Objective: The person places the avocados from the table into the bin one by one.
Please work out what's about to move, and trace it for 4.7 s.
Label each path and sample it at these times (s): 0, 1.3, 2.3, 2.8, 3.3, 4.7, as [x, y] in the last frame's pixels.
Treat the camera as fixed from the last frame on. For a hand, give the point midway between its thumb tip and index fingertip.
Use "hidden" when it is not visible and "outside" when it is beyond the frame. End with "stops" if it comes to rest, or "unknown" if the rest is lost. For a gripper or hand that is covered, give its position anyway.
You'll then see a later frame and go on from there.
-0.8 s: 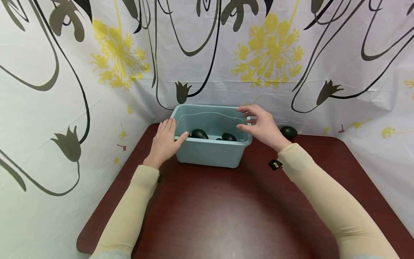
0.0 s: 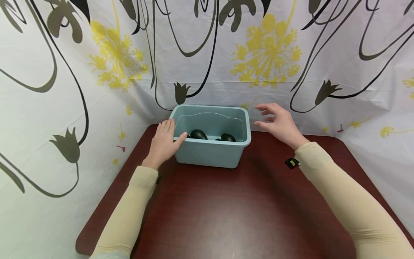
dark green avocado: [286, 133] [286, 133] [285, 132] [286, 133] [283, 136] [279, 139]
right hand: [259, 116] [287, 120] [289, 129] [288, 131] [287, 135] [282, 138]

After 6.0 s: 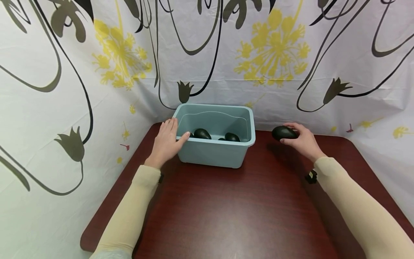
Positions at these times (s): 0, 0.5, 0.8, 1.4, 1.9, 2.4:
dark green avocado: [284, 133] [284, 131] [281, 131] [276, 128] [265, 123] hidden
right hand: [286, 132] [287, 129] [285, 130] [280, 128] [268, 123] unknown

